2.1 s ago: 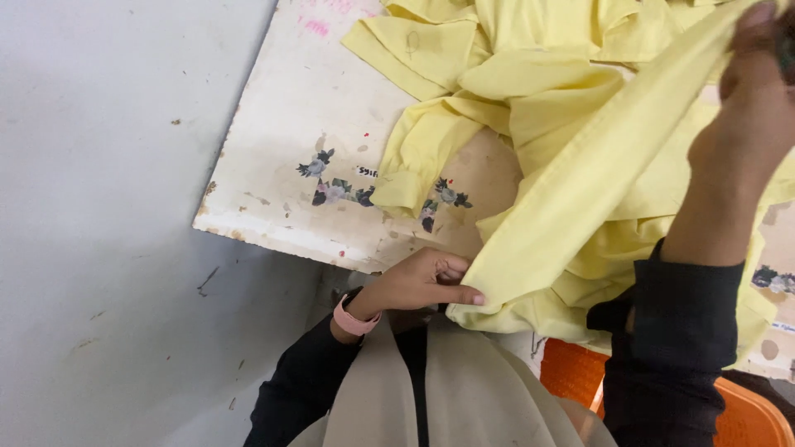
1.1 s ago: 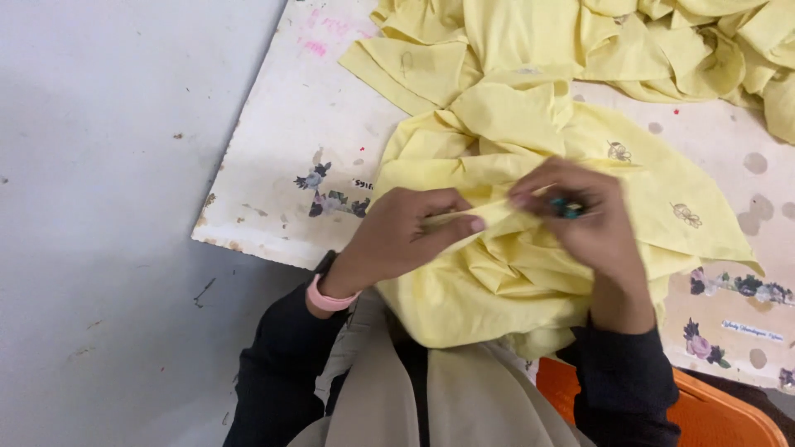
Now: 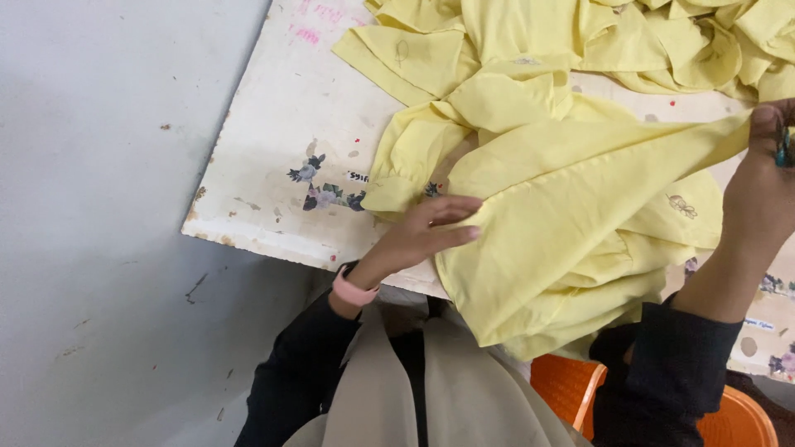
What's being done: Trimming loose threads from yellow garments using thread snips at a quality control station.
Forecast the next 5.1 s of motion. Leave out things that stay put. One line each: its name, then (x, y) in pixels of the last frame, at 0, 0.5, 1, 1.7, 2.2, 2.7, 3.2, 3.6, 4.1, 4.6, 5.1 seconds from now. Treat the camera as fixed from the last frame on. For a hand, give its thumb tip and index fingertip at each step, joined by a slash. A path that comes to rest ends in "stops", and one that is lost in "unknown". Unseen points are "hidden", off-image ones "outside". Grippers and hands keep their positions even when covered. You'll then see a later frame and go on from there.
yellow embroidered garment: (547, 217) (558, 210) (562, 203) (558, 198) (558, 197) (554, 197) (547, 204) (547, 209) (540, 201) (572, 178) (581, 166)
teal and black thread snips: (783, 144) (617, 205) (560, 211) (567, 208) (557, 201) (554, 196) (612, 144) (506, 203) (555, 291) (630, 204) (563, 240)
left hand: (479, 233)/(483, 206) (519, 207)/(527, 179) (520, 211)/(530, 173) (504, 209)/(514, 158) (495, 211)/(511, 159) (489, 212)/(503, 158) (471, 220)/(473, 188) (472, 227)/(475, 208) (436, 222)/(432, 247) (507, 198)/(513, 201) (502, 210)/(507, 222)
right hand: (768, 115)/(756, 123) (600, 209)/(613, 190) (547, 207)/(556, 196) (547, 210)/(559, 189) (534, 202)/(543, 181) (530, 200)/(543, 174) (612, 132)/(624, 109) (505, 209)/(491, 162) (538, 299)/(560, 250) (608, 210)/(617, 185) (546, 239)/(559, 223)

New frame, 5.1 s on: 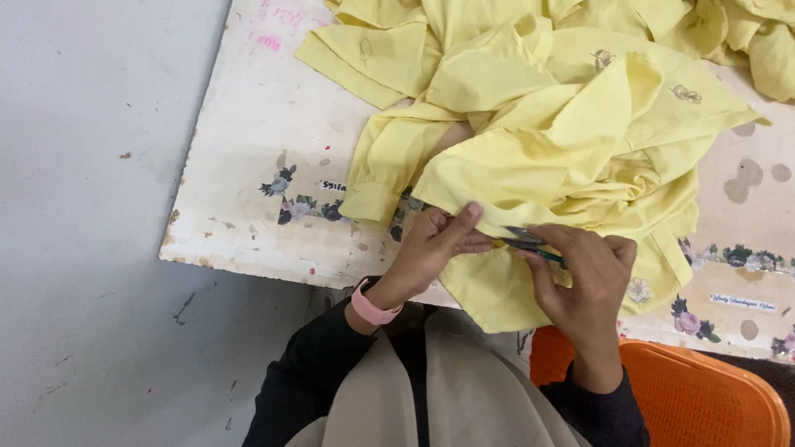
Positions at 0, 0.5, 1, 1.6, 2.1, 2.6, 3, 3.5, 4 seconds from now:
yellow embroidered garment: (553, 161) (553, 163) (547, 162) (541, 162) (544, 164) (543, 165) (540, 166) stops
teal and black thread snips: (534, 245) (524, 238) (557, 212) (521, 243) (500, 253) (499, 258) (518, 252) (487, 266) (516, 273)
left hand: (473, 214)/(483, 224) (470, 216)/(481, 219) (478, 258)/(464, 260) (459, 239)/(417, 251) (452, 241)/(419, 249) (451, 242)/(421, 248) (446, 244)/(426, 240) (441, 252)/(436, 235) (456, 275)/(461, 235)
right hand: (517, 244)/(528, 228) (511, 233)/(515, 230) (540, 212)/(556, 194) (510, 244)/(524, 228) (501, 250)/(502, 242) (503, 251)/(504, 246) (499, 250)/(511, 232) (482, 265)/(487, 252) (491, 261)/(494, 261)

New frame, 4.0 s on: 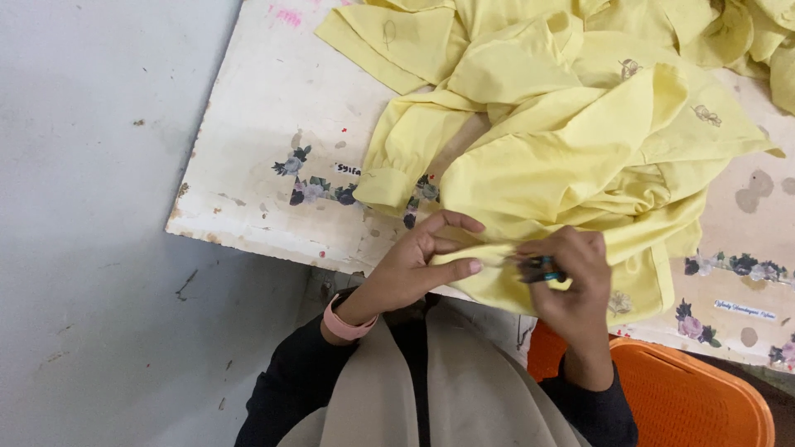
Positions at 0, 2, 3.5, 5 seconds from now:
yellow embroidered garment: (565, 161) (578, 163) (553, 165) (544, 160)
teal and black thread snips: (537, 268) hidden (553, 251) (598, 240)
left hand: (477, 266)/(483, 227) (421, 207)/(434, 187) (464, 224)/(439, 220) (477, 259)/(477, 218)

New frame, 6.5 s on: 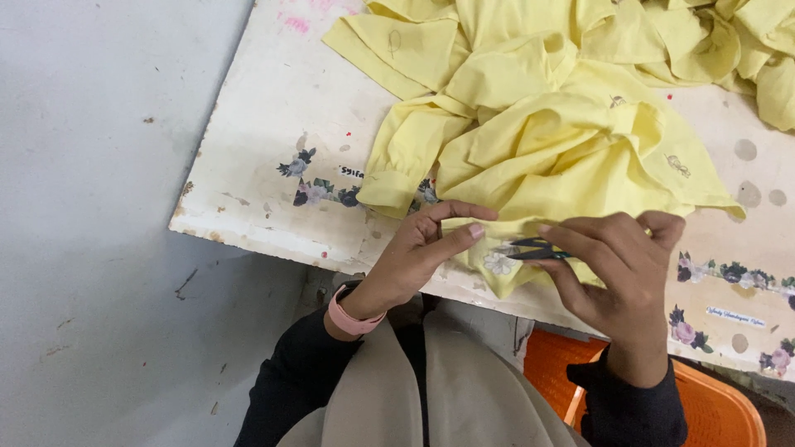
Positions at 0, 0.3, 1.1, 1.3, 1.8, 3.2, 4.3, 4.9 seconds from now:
yellow embroidered garment: (547, 161) (548, 163) (549, 164) (548, 164) (545, 161) (526, 164) (529, 197) (580, 330)
teal and black thread snips: (532, 250) (533, 252) (575, 294) (521, 299) (511, 300) (512, 261) (612, 231) (657, 286)
left hand: (480, 228)/(498, 217) (473, 227)/(499, 195) (449, 218)/(461, 170) (474, 249)/(482, 193) (474, 258)/(486, 200) (345, 238)/(340, 218) (320, 118)/(341, 131) (362, 212)/(351, 196)
right hand: (535, 246)/(544, 233) (525, 257)/(547, 237) (528, 261)/(527, 267) (494, 252)/(495, 246) (490, 249)/(490, 250) (485, 243)/(541, 234) (557, 248)/(597, 186) unknown

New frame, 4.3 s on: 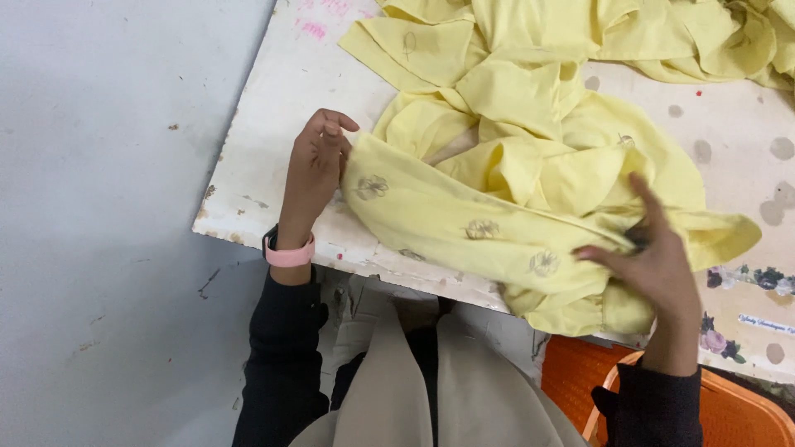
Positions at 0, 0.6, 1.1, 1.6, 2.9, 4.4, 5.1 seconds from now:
yellow embroidered garment: (547, 199) (602, 335) (637, 424) hidden hidden hidden hidden
teal and black thread snips: (636, 233) (686, 290) (725, 335) outside (627, 129) (557, 182) (581, 124)
yellow embroidered garment: hidden hidden hidden outside (665, 103) (631, 76) (690, 38)
left hand: (332, 123)/(353, 135) (376, 215)/(365, 199) (373, 214)/(366, 208) (359, 227)/(363, 234) (363, 269)/(366, 267) (464, 380)/(453, 360) (373, 283)/(370, 286)

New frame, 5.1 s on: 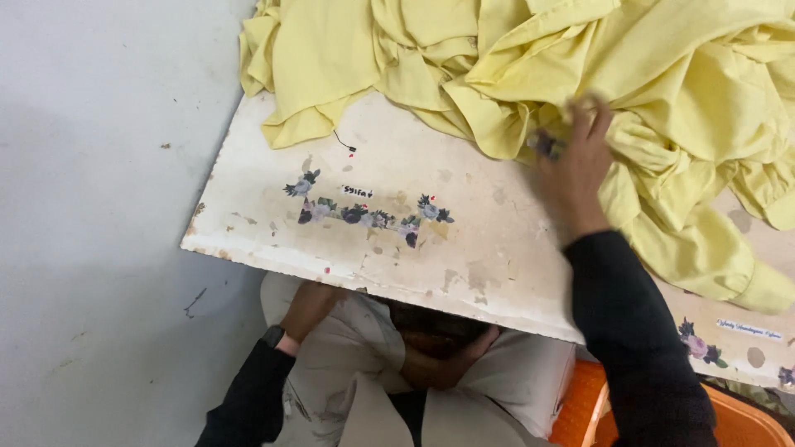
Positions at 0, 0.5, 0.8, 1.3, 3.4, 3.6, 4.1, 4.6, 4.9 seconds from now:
teal and black thread snips: (547, 145) (525, 240) (534, 322) (596, 237) hidden hidden hidden hidden (611, 213)
yellow embroidered garment: (634, 68) (639, 108) (575, 213) (493, 185) (520, 45) (521, 41) (523, 26) (539, 205) (533, 206)
left hand: (357, 301)/(355, 304) (432, 316)/(399, 255) (391, 273)/(379, 224) (318, 202)/(290, 150) (178, 6)/outside unknown
right hand: (537, 140)/(574, 101) (497, 245)/(490, 202) (506, 334)/(502, 257) (544, 244)/(557, 214) unknown

